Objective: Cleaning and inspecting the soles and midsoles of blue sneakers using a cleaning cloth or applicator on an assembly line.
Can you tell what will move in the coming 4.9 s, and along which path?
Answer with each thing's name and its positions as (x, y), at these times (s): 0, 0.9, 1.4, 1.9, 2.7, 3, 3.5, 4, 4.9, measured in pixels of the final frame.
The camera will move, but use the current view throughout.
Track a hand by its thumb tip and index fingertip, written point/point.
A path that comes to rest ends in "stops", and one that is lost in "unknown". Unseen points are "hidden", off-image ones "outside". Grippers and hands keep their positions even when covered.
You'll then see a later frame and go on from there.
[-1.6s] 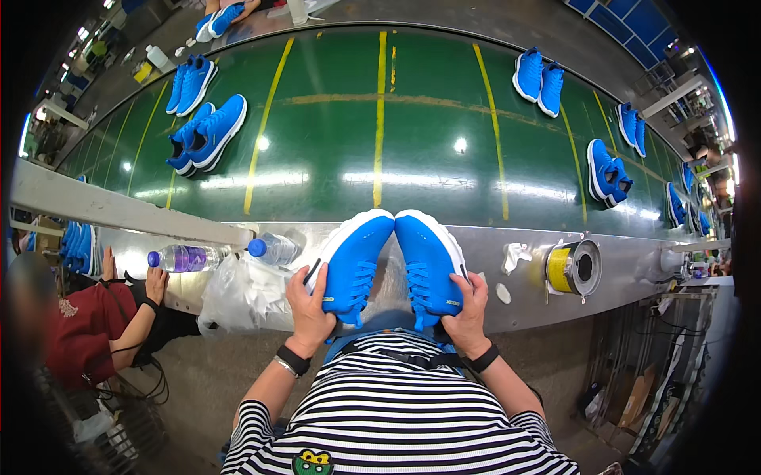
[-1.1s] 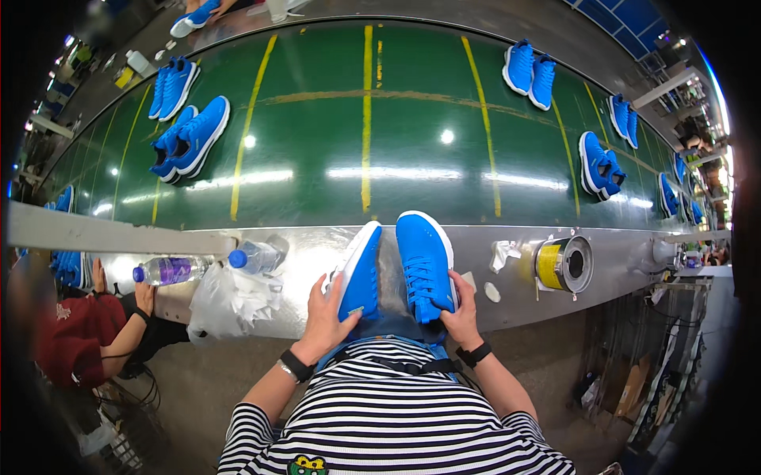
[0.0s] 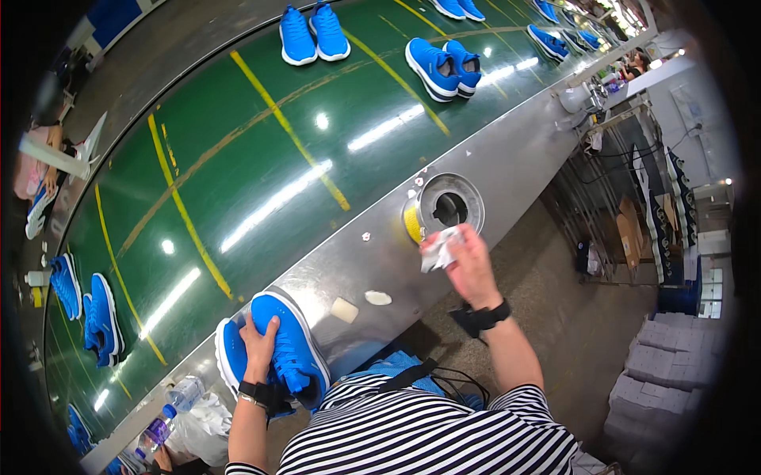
small white cleaning cloth: (440, 248) (456, 207) (314, 278) (278, 283) (269, 284) (279, 280) stops
left hand: (277, 319)/(251, 311) (296, 333)/(242, 311) (310, 328)/(256, 301) stops
right hand: (447, 237)/(442, 232) (457, 207)/(457, 203) (320, 274)/(314, 271) (284, 287)/(282, 284) (279, 288)/(274, 287) (285, 287)/(282, 284) stops

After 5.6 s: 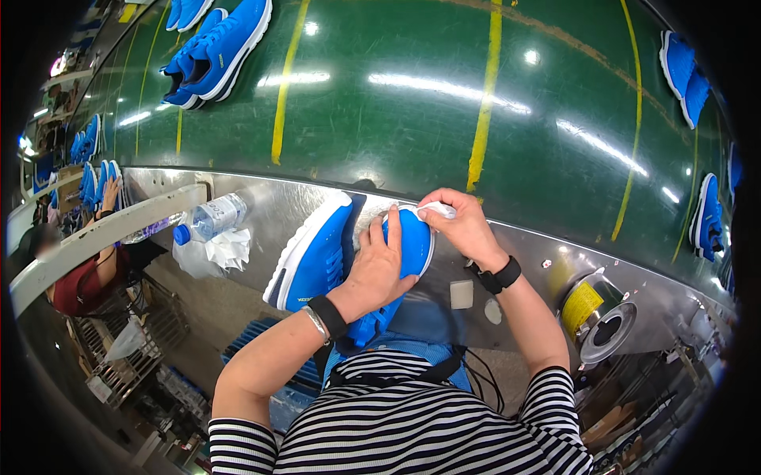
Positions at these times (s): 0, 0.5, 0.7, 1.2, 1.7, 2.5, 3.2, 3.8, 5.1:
small white cleaning cloth: (438, 210) (441, 213) (434, 211) (429, 210) (433, 200) (417, 217) (419, 210) (432, 233) (434, 237)
right hand: (423, 212)/(422, 209) (424, 217)/(424, 211) (422, 215)/(421, 209) (424, 214)/(423, 207) (427, 198)/(423, 191) (423, 213)/(421, 210) (416, 205)/(417, 203) (426, 219)/(427, 216) (426, 221)/(431, 215)

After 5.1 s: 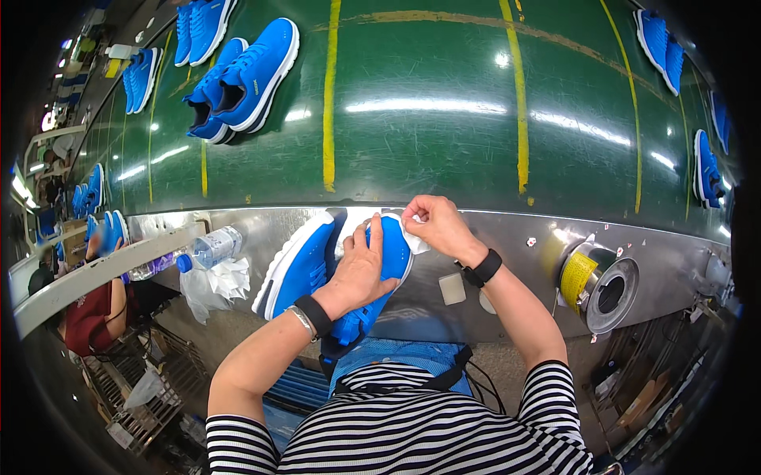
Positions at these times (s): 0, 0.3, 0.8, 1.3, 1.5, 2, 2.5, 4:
blue sneaker with white sole: (371, 283) (370, 283) (371, 282) (371, 281) (361, 280) (357, 281) (354, 281) (376, 284)
small white cleaning cloth: (415, 237) (413, 235) (414, 240) (410, 238) (445, 235) hidden hidden (420, 242)
right hand: (404, 224)/(409, 218) (405, 219)/(407, 220) (405, 223)/(408, 222) (405, 231)/(405, 222) (446, 234)/(445, 223) (602, 284)/(602, 282) (596, 283)/(594, 281) (414, 225)/(415, 225)

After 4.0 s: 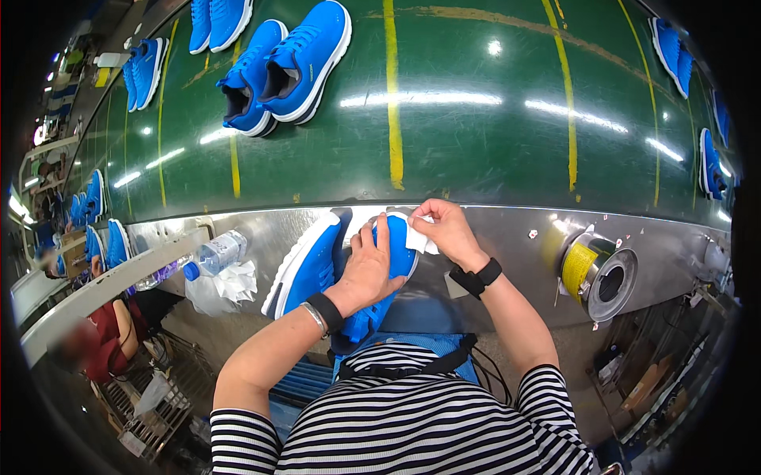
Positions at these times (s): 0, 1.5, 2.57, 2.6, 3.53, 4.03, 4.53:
small white cleaning cloth: (419, 236) (417, 238) (411, 223) (410, 222) (409, 241) (399, 220) (409, 237)
right hand: (412, 220)/(414, 221) (411, 224)/(412, 223) (404, 217)/(406, 213) (402, 213)/(404, 209) (410, 229)/(408, 227) (401, 210)/(401, 209) (406, 222)/(407, 221)

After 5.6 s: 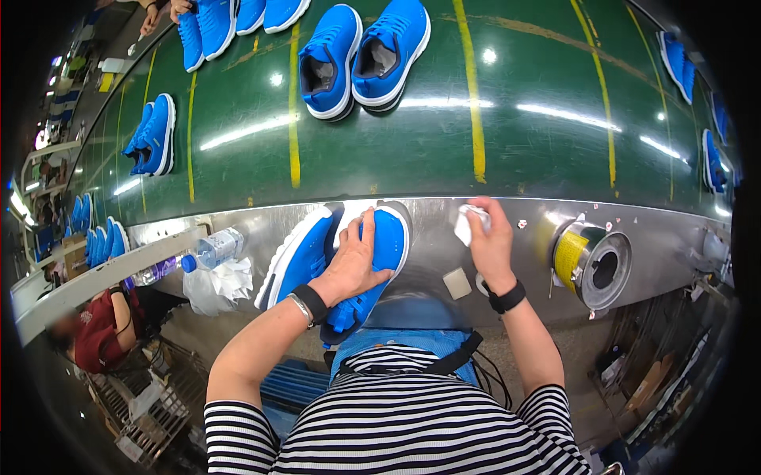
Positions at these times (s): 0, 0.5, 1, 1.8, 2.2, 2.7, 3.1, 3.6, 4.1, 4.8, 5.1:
blue sneaker with white sole: (297, 261) (297, 261) (297, 261) (330, 259) (339, 261) (342, 256) (344, 252) (331, 250) (320, 249) (318, 243) (306, 229)
blue sneaker with white sole: (371, 273) (351, 279) (358, 266) (373, 280) (378, 285) (381, 281) (390, 267) (391, 269) (390, 272) (377, 260) (386, 235)
small white cleaning cloth: (468, 222) (511, 245) stops
left hand: (388, 273)/(368, 207) (373, 276)/(345, 207) (379, 254)/(349, 200) (321, 309)/(306, 240) (329, 313)/(311, 246) unknown
right hand: (468, 214)/(467, 206) (508, 251)/(516, 229) (355, 309)/(391, 261) (386, 307)/(414, 271) (381, 319)/(410, 288) (390, 318)/(412, 283) (385, 305)/(424, 272) (410, 295)/(410, 272) (415, 290)/(408, 268) (409, 268)/(402, 250) (390, 265)/(408, 233)

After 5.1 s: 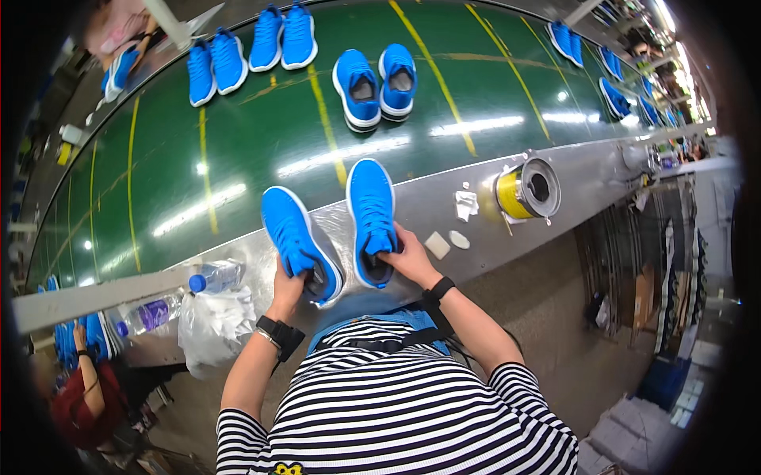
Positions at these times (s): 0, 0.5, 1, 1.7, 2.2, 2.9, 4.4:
blue sneaker with white sole: (300, 243) (299, 244) (311, 285) (321, 303) (313, 301) (326, 297) (333, 304)
small white oval eraser pad: (459, 240) (463, 237) (368, 299) (355, 316) (333, 290) (443, 232) hidden
left hand: (303, 264)/(292, 249) (334, 295)/(322, 288) (317, 311)/(326, 308) (343, 326)/(334, 343) (343, 329)/(337, 345) (321, 310)/(321, 338) (315, 305)/(325, 329)
right hand: (380, 252)/(386, 223) (463, 241)/(470, 234) (364, 299)/(369, 303) (360, 320)/(373, 326) (340, 295)/(351, 302) (452, 227)/(447, 235) (343, 326)/(367, 318)

